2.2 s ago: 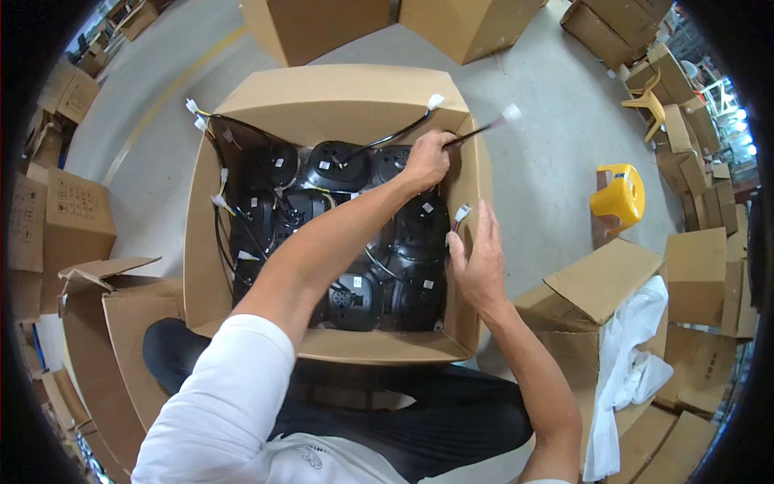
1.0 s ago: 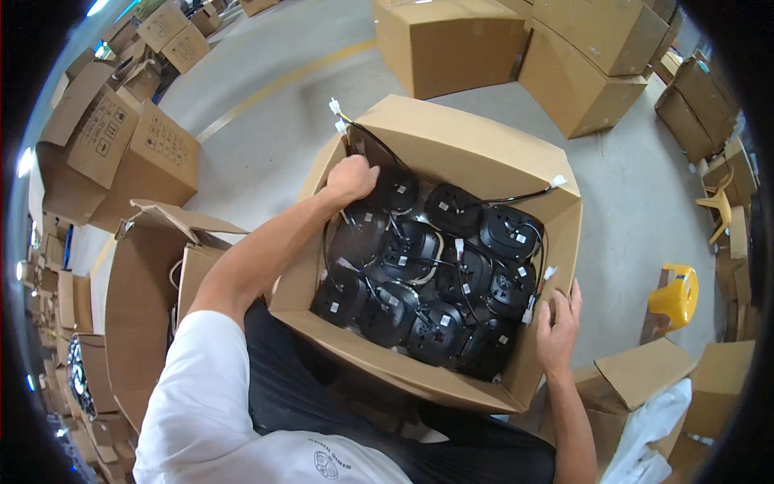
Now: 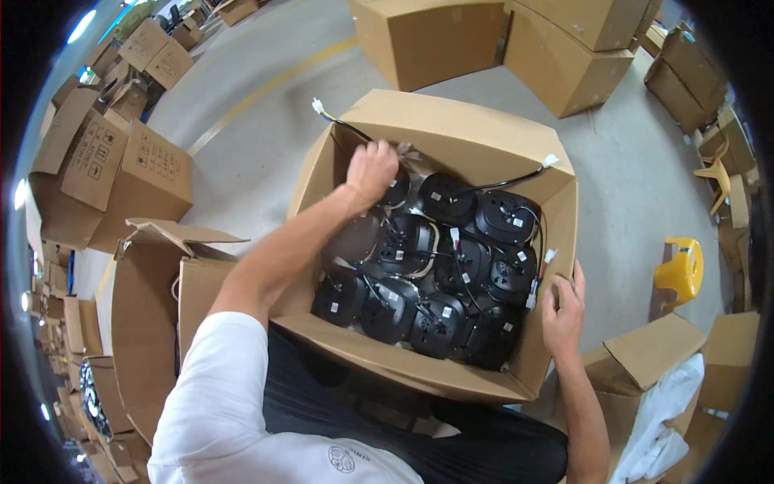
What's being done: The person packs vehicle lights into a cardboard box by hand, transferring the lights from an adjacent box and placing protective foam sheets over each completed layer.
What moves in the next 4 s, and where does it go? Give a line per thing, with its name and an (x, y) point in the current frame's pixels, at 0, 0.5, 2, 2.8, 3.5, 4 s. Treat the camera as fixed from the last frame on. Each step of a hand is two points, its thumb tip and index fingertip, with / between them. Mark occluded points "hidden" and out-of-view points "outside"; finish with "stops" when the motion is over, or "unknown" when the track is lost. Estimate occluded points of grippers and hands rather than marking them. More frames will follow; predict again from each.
left hand: (384, 165)/(383, 159) (361, 153)/(358, 149) (551, 176)/(544, 170) (493, 270)/(504, 255) (447, 348)/(449, 333) (457, 355)/(457, 341)
right hand: (552, 293)/(556, 280) (551, 292)/(555, 280) (547, 292)/(551, 280) (549, 296)/(552, 285) (586, 440)/(584, 429) (657, 426)/(671, 418)

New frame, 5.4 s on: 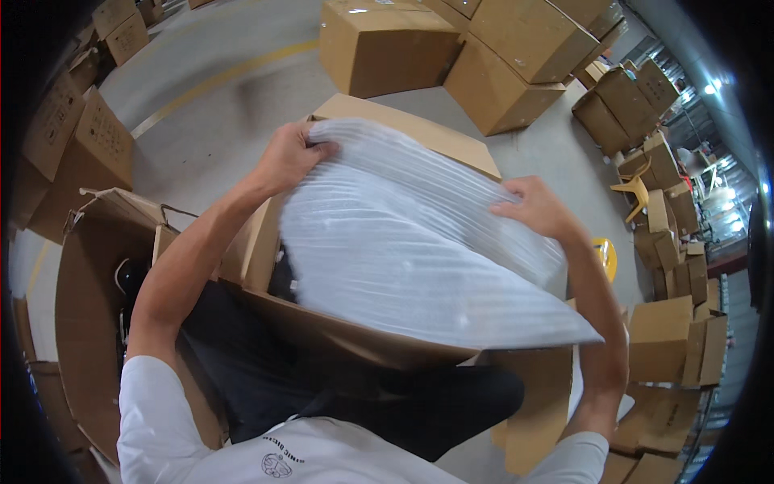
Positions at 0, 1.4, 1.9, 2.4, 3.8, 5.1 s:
white foam sheet: (417, 242) (388, 222) (399, 227) (372, 172) stops
white foam sheet: (597, 415) (597, 415) (579, 460) (659, 389) (345, 240) (159, 332)
left hand: (347, 148)/(345, 144) (316, 234)/(332, 209) (343, 232)/(357, 210) (531, 395)/(597, 348) (279, 266)/(288, 254) (120, 310)/(117, 308)
right hand: (499, 214)/(503, 203) (587, 336)/(608, 328) (585, 479)/(587, 482) (613, 428)/(615, 425) (448, 312)/(436, 303) (403, 317)/(405, 311)

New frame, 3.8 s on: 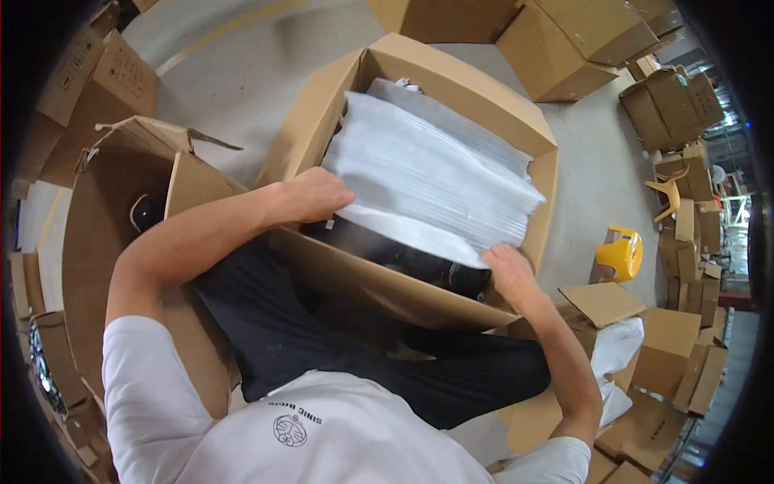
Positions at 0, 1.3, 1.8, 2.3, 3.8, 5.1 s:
white foam sheet: (423, 184) (194, 287) stops
left hand: (327, 207)/(338, 195) (137, 260)/(133, 257) (186, 311)/(168, 308) (171, 308)/(156, 311) (143, 229)/(162, 210) (66, 283)/(75, 219)
right hand: (498, 271)/(487, 261) (450, 271)/(448, 265) (416, 271)/(415, 264) (427, 277)/(427, 270) (182, 245)/(201, 194) (120, 294)/(69, 224)

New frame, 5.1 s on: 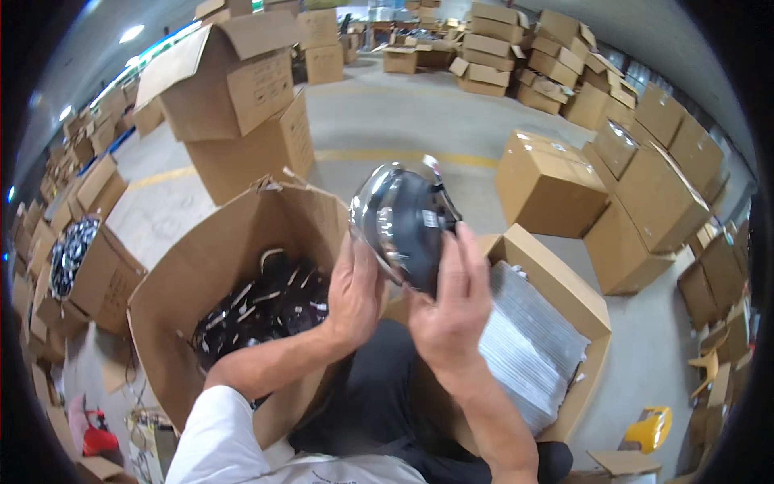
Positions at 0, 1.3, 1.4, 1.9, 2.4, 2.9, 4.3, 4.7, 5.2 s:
black vehicle light with cable: (403, 227) (506, 294) (508, 283) (504, 280) stops
black vehicle light with cable: hidden hidden hidden hidden hidden hidden (374, 403) (430, 351) (478, 364)
black vehicle light with cable: hidden hidden hidden hidden hidden hidden hidden (291, 329) (370, 363)
left hand: (354, 243)/(368, 221) (518, 231)/(513, 228) (512, 225)/(502, 218) (512, 251)/(509, 231) (448, 222)/(452, 211) (300, 311)/(310, 289) (349, 366)/(371, 346) (273, 309)/(303, 285) (336, 355)/(366, 318)
right hand: (416, 281)/(452, 235) (523, 298)/(521, 283) (524, 287)/(519, 283) (500, 269)/(495, 272) (492, 319)/(492, 324) (439, 374)/(444, 365) (358, 349)/(360, 319) (447, 257)/(431, 252) (545, 222)/(495, 221)

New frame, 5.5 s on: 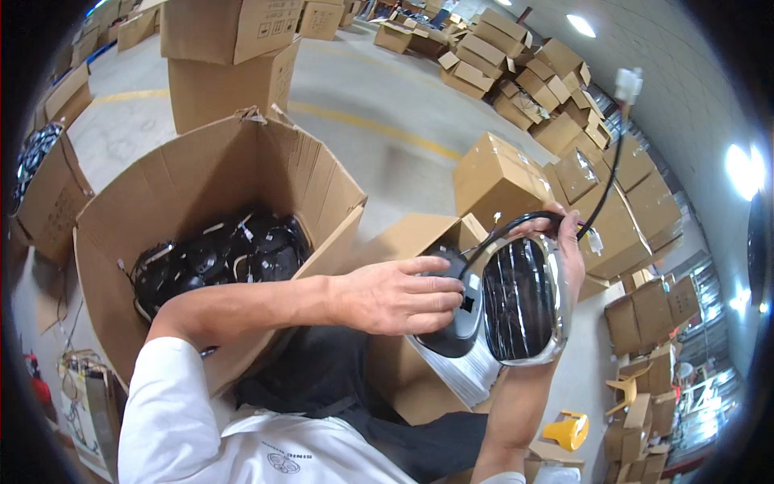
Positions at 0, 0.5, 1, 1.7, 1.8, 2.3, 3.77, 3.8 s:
black vehicle light with cable: (524, 299) (471, 261) (448, 276) (454, 275) (458, 276) (484, 290) (478, 298) (478, 298)
black vehicle light with cable: (450, 302) (468, 252) (455, 301) (462, 251) (466, 254) (477, 293) hidden hidden
left hand: (424, 311)/(449, 302) (499, 277)/(481, 234) (463, 229)/(466, 249) (458, 268)/(454, 257) (462, 275)/(456, 262) (437, 200)/(432, 194) (274, 238)/(273, 222) (267, 235)/(267, 219)
right hand: (582, 217)/(551, 207) (534, 227)/(518, 229) (502, 281)/(495, 274) (492, 295)/(482, 289) (494, 293)/(484, 288) (506, 290)/(501, 292) (493, 205)/(482, 200) (491, 213)/(481, 208)

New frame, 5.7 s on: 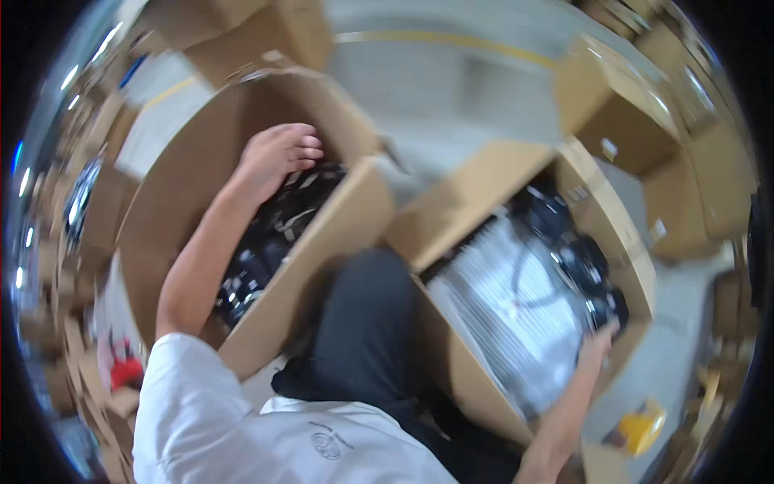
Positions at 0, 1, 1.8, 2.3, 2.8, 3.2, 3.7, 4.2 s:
black vehicle light with cable: hidden (320, 237) (461, 173) (459, 224) (379, 340) (553, 298) (584, 237) (490, 246)
black vehicle light with cable: hidden hidden (340, 188) (287, 149) hidden hidden hidden hidden
left hand: (287, 135)/(297, 138) (321, 240)/(313, 226) (345, 172)/(334, 179) (278, 128)/(289, 123) (373, 302)/(429, 227) (589, 260)/(584, 206) (528, 225)/(522, 201) (277, 172)/(280, 175)
right hand: (609, 309)/(597, 312) (492, 297)/(500, 286) (475, 178)/(502, 151) (465, 242)/(513, 156) (374, 316)/(454, 236) (602, 360)/(564, 262) (622, 262)/(616, 243) (519, 228)/(524, 231)

